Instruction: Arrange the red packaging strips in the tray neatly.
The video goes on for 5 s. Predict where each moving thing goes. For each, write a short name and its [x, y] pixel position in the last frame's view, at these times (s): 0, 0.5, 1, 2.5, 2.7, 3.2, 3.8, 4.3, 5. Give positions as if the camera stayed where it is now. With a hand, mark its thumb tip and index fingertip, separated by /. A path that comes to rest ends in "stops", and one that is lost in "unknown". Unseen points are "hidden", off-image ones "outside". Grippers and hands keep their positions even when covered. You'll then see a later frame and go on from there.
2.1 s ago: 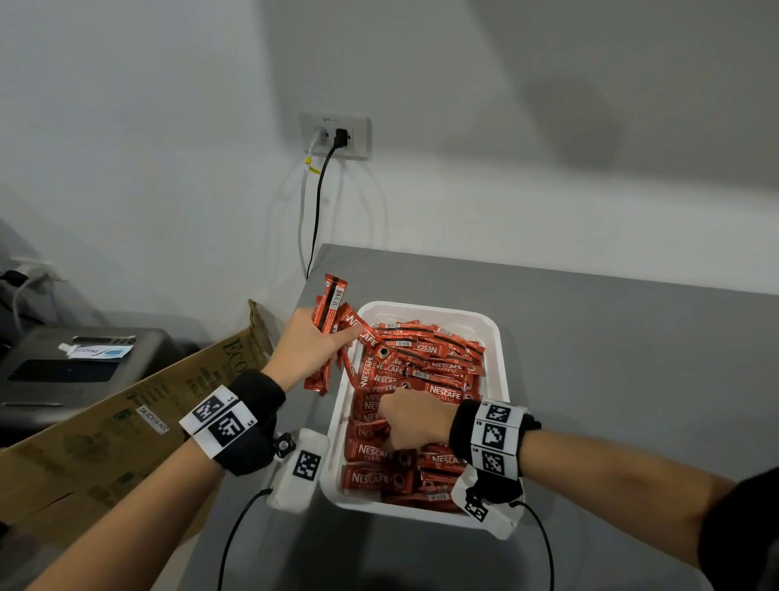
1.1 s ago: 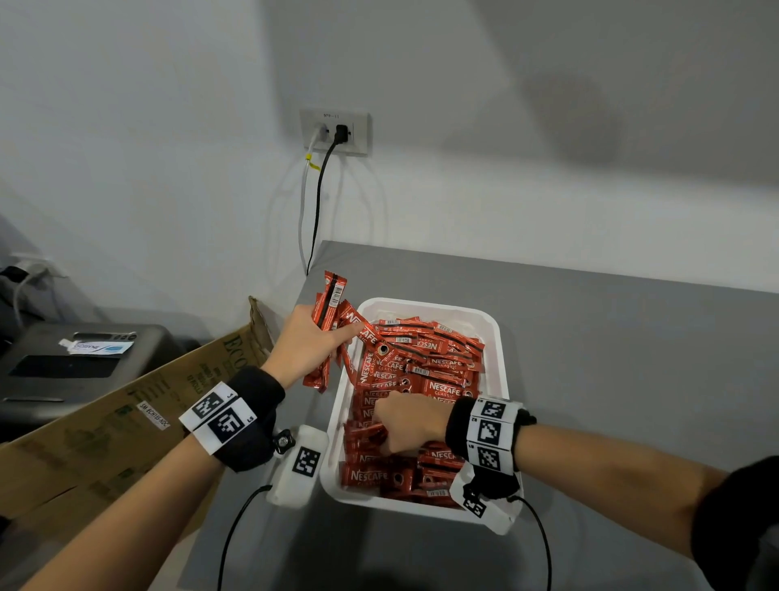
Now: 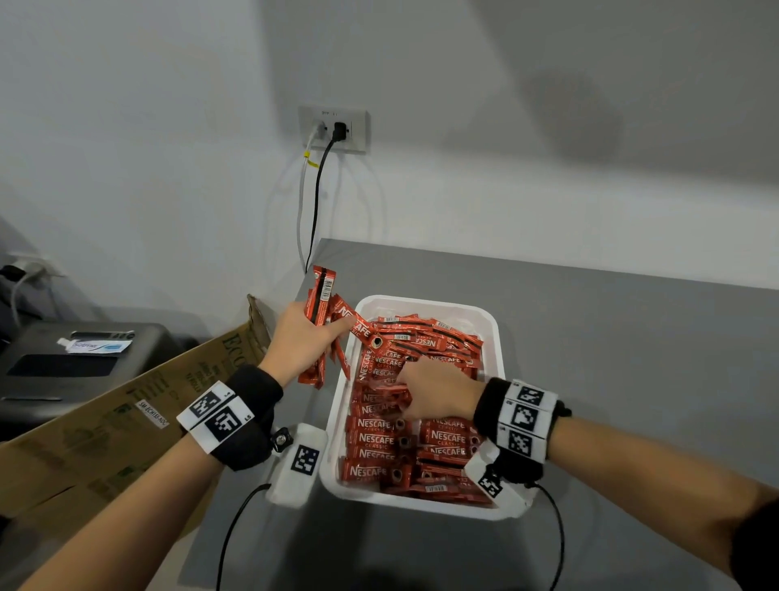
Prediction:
bunch of red Nescafe sachets: [323, 325] [334, 331] [332, 335] [350, 335] [351, 336] [377, 360] [367, 359] [370, 367] [366, 372]
small bunch of red Nescafe sachets: [400, 395] [426, 462] [445, 445] [434, 464] [443, 441] [435, 446] [444, 395] [459, 373] [445, 461]
left hand: [352, 315]/[343, 330] [366, 322]/[354, 336] [364, 325]/[353, 340] [376, 324]/[381, 322] [376, 330]/[374, 329] [410, 362]/[410, 358] [404, 357]/[404, 352] [410, 372]/[407, 359] [403, 378]/[403, 374]
right hand: [400, 412]/[403, 403] [429, 492]/[441, 455] [447, 462]/[452, 454] [434, 484]/[439, 448] [435, 457]/[451, 446] [431, 468]/[443, 441] [431, 421]/[441, 423] [431, 387]/[429, 380] [448, 485]/[451, 464]

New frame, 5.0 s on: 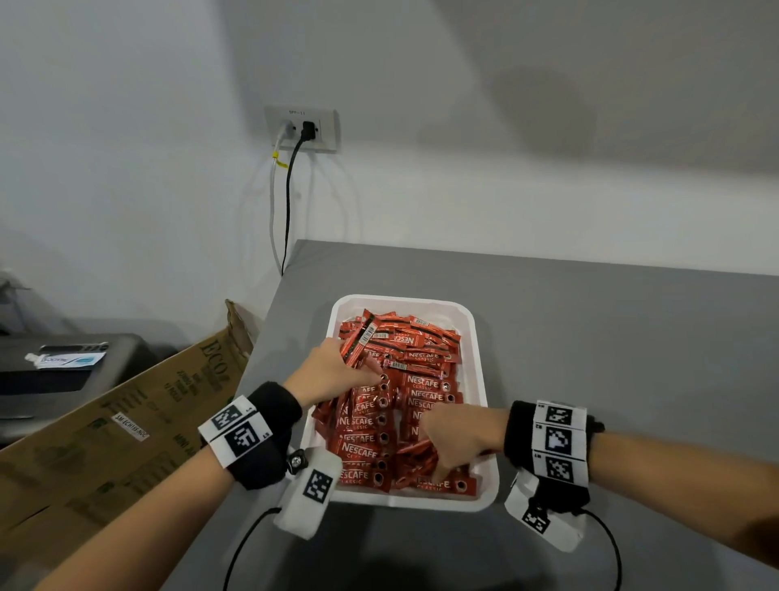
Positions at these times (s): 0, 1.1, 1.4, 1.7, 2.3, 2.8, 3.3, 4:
bunch of red Nescafe sachets: [342, 372] [335, 365] [347, 374] [350, 373] [345, 367] [344, 379] [357, 371] [371, 378]
small bunch of red Nescafe sachets: [425, 456] [416, 457] [428, 394] [429, 391] [427, 438] [427, 391] [444, 357] [435, 351]
left hand: [379, 376]/[380, 372] [364, 350]/[366, 344] [386, 362]/[389, 358] [390, 375]/[397, 362] [374, 354]/[371, 351] [379, 367]/[379, 360] [401, 374]/[398, 357] [417, 376]/[416, 355]
right hand: [428, 480]/[431, 458] [417, 469]/[426, 452] [411, 396]/[405, 392] [417, 386]/[400, 380] [429, 461]/[440, 433] [428, 410]/[434, 403] [421, 366]/[426, 363] [418, 355]/[416, 352]

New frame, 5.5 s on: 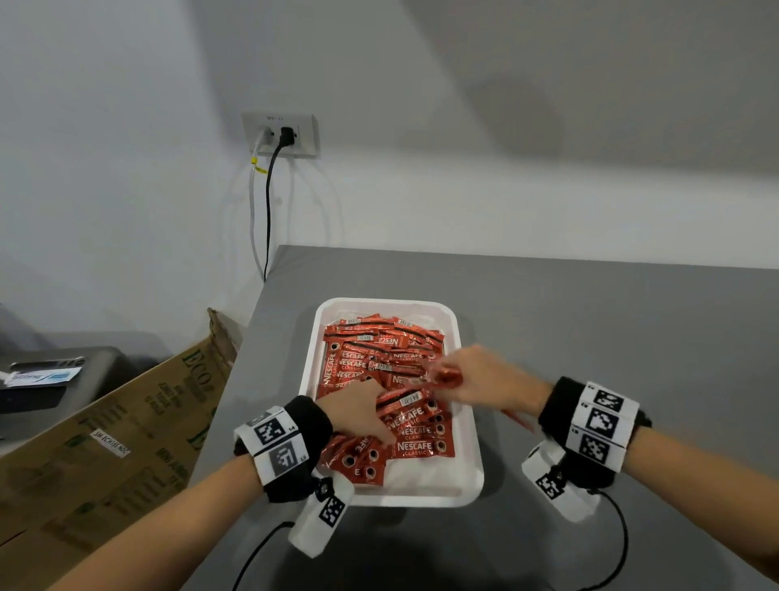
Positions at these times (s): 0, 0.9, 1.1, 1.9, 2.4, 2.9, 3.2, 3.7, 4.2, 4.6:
bunch of red Nescafe sachets: [365, 420] [352, 403] [351, 405] [302, 352] [296, 369] [299, 368] [308, 367] [301, 367] [296, 371] [287, 371]
small bunch of red Nescafe sachets: [446, 377] [422, 434] [420, 437] [397, 389] [344, 441] [418, 447] [408, 454] [373, 394] [355, 394] [345, 381]
left hand: [393, 440]/[394, 417] [380, 405]/[380, 396] [380, 409]/[382, 398] [330, 346]/[329, 343] [322, 365]/[320, 360] [332, 365]/[327, 362] [340, 366]/[340, 363] [335, 362]/[330, 360] [326, 366]/[324, 361] [322, 366]/[313, 359]
right hand: [426, 387]/[427, 384] [444, 440]/[446, 449] [442, 439]/[441, 439] [404, 392]/[410, 398] [344, 449]/[350, 424] [430, 463]/[436, 460] [435, 450]/[441, 456] [386, 395]/[386, 400] [351, 411]/[362, 399] [354, 388]/[358, 382]

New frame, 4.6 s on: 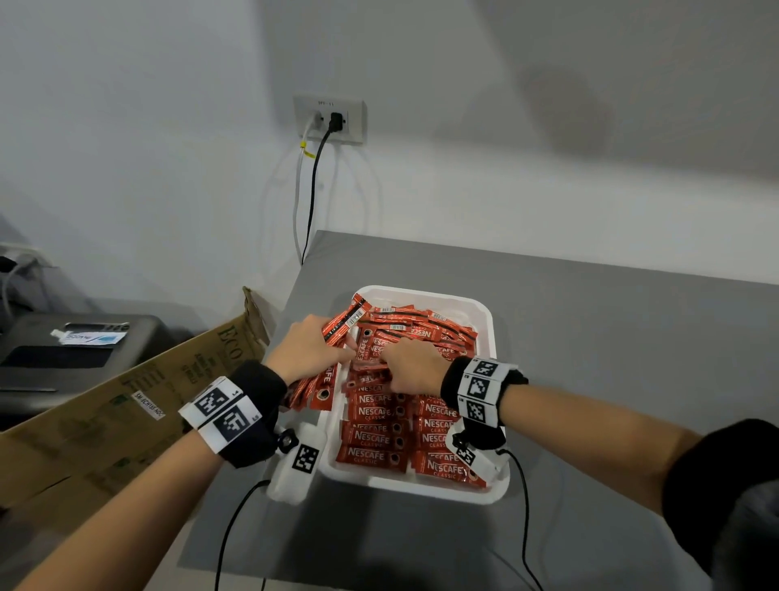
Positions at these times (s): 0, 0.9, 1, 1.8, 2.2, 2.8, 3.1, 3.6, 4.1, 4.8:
small bunch of red Nescafe sachets: [377, 368] [366, 399] [365, 399] [361, 408] [365, 395] [359, 404] [355, 404] [361, 414] [359, 418] [361, 432]
right hand: [386, 376]/[390, 370] [376, 406]/[377, 388] [375, 403]/[371, 386] [372, 415]/[375, 401] [366, 409]/[371, 392] [360, 415]/[363, 393] [359, 413]/[361, 394] [371, 418]/[376, 399] [368, 422]/[373, 401] [363, 451]/[376, 417]

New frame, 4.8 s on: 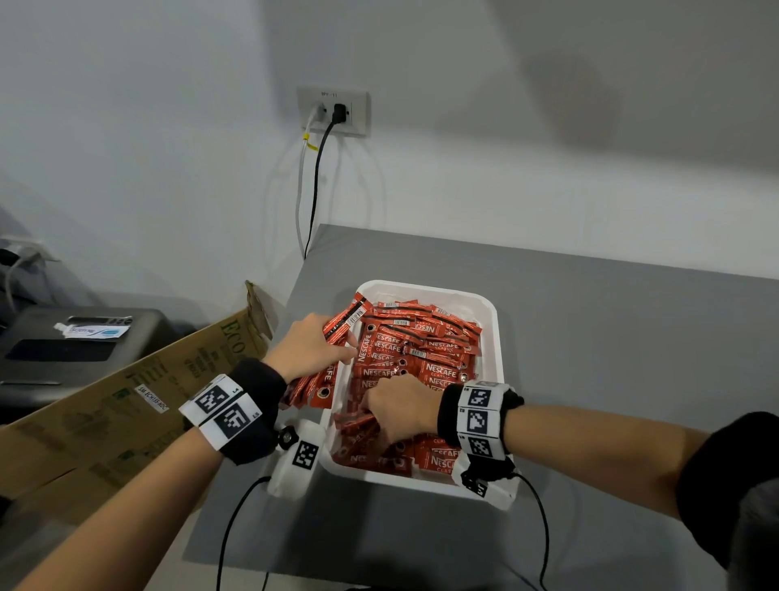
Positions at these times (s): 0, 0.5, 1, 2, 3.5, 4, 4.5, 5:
bunch of red Nescafe sachets: [325, 351] [323, 342] [321, 346] [321, 350] [334, 343] [341, 345] [342, 332] [358, 321]
small bunch of red Nescafe sachets: [364, 428] [409, 342] [366, 379] [367, 382] [450, 323] [428, 351] [458, 307] [427, 298]
left hand: [358, 348]/[355, 343] [350, 338]/[346, 337] [351, 340]/[349, 338] [352, 346]/[350, 342] [365, 333]/[361, 333] [375, 336]/[371, 336] [373, 318]/[369, 317] [394, 304]/[389, 300]
right hand: [367, 447]/[379, 413] [404, 358]/[417, 354] [379, 376]/[377, 373] [374, 387]/[380, 378] [455, 332]/[463, 332] [434, 367]/[440, 352] [454, 318]/[466, 317] [414, 300]/[425, 311]

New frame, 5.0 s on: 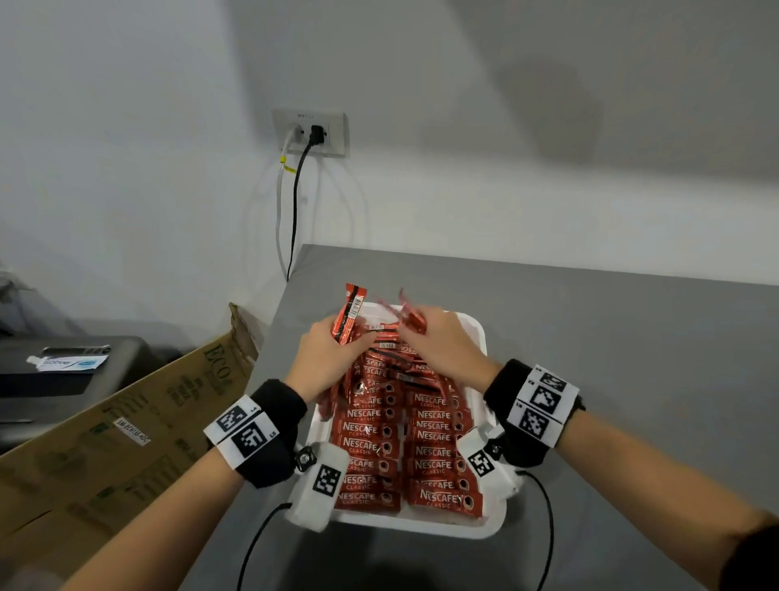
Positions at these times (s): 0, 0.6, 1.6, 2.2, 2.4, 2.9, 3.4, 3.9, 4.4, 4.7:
bunch of red Nescafe sachets: [340, 351] [321, 326] [375, 363] [360, 348] [369, 349] [366, 360] [356, 372] stops
small bunch of red Nescafe sachets: [410, 324] [412, 355] [416, 327] hidden hidden hidden hidden hidden hidden hidden
red Nescafe sachet: hidden hidden hidden [452, 321] [437, 340] [432, 412] [444, 491] stops
left hand: [377, 332]/[372, 327] [338, 305]/[340, 305] [409, 360]/[414, 346] [384, 334]/[395, 342] [400, 337]/[403, 334] [392, 351]/[397, 345] [383, 364]/[388, 358] stops
right hand: [398, 326]/[409, 338] [401, 365]/[401, 350] [412, 291]/[409, 294] [435, 331]/[426, 331] [432, 355]/[415, 351] [432, 424]/[433, 417] [445, 504]/[443, 489] [448, 503]/[446, 468] [442, 464]/[444, 461] [434, 485]/[440, 468]

